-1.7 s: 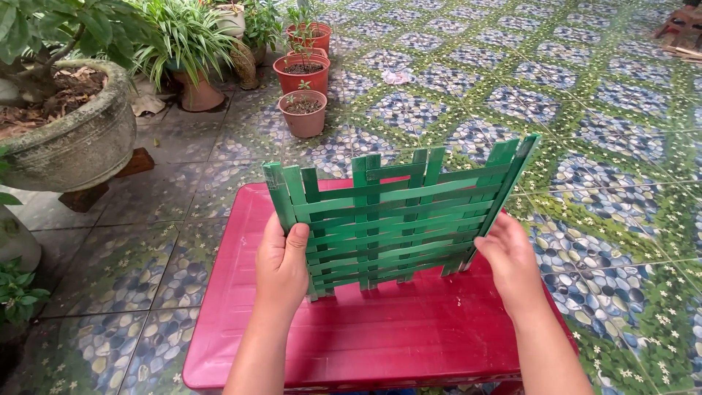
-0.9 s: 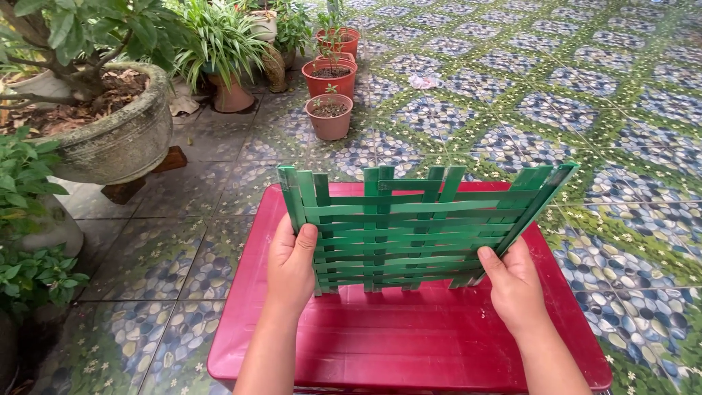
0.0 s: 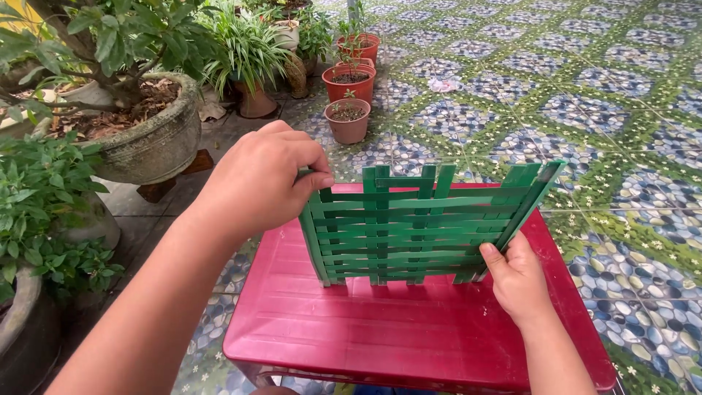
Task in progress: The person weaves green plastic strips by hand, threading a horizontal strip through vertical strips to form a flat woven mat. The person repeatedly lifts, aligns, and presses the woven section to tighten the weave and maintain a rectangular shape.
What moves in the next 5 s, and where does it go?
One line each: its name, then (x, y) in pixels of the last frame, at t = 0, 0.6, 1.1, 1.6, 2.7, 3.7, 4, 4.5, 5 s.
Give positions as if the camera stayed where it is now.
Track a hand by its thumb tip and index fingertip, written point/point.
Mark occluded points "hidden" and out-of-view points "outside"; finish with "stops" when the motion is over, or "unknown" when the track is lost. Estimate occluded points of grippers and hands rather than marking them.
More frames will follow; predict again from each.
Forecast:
left hand: (326, 179)/(319, 180) (329, 170)/(323, 165) (337, 232)/(333, 213) (334, 233)/(332, 215) (432, 188)/(416, 171) (425, 171)/(405, 173) (429, 171)/(410, 173) (443, 167)/(436, 166) (440, 169)/(452, 158)
right hand: (486, 245)/(486, 221) (491, 243)/(487, 224) (491, 239)/(488, 214) (487, 241)/(487, 217) (504, 236)/(498, 218) stops

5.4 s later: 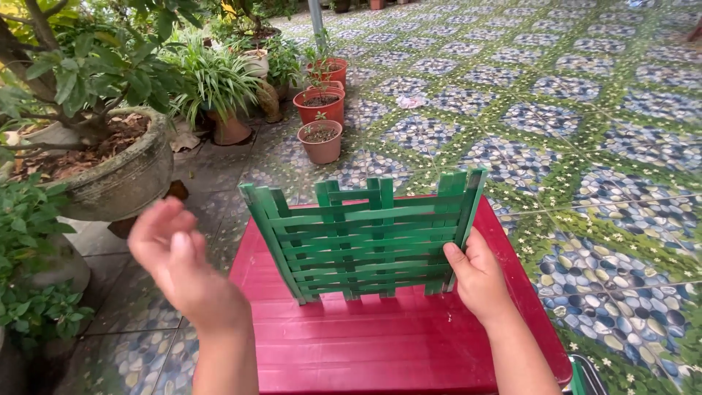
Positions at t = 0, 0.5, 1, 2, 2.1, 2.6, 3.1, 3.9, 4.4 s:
green woven plastic strip mat: (367, 241) (360, 247) (352, 258) (367, 240) (365, 243) (381, 245) (366, 248) (358, 244) (363, 256)
left hand: (205, 231)/(194, 203) (245, 251)/(274, 226) (220, 263)/(268, 237) (272, 253)/(284, 245) (268, 254)/(279, 241) (280, 253)/(294, 252) (267, 251)/(280, 253) (257, 216)/(260, 197) (276, 212)/(268, 223)
right hand: (448, 244)/(440, 223) (445, 247)/(445, 250) (437, 264)/(436, 227) (464, 242)/(459, 229) (464, 243)/(457, 230) (477, 236)/(470, 217) (461, 239)/(455, 223) (471, 219)/(476, 190) (465, 198)/(475, 189)

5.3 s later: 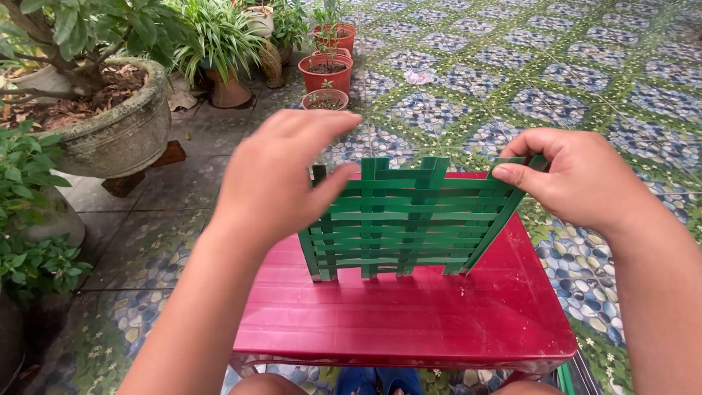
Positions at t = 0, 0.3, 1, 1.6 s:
left hand: (350, 168)/(352, 124) (364, 186)/(367, 152) (369, 191)/(363, 129) (326, 234)/(324, 228)
right hand: (501, 172)/(504, 174) (465, 175)/(462, 124) (432, 200)/(420, 134) (466, 220)/(462, 210)

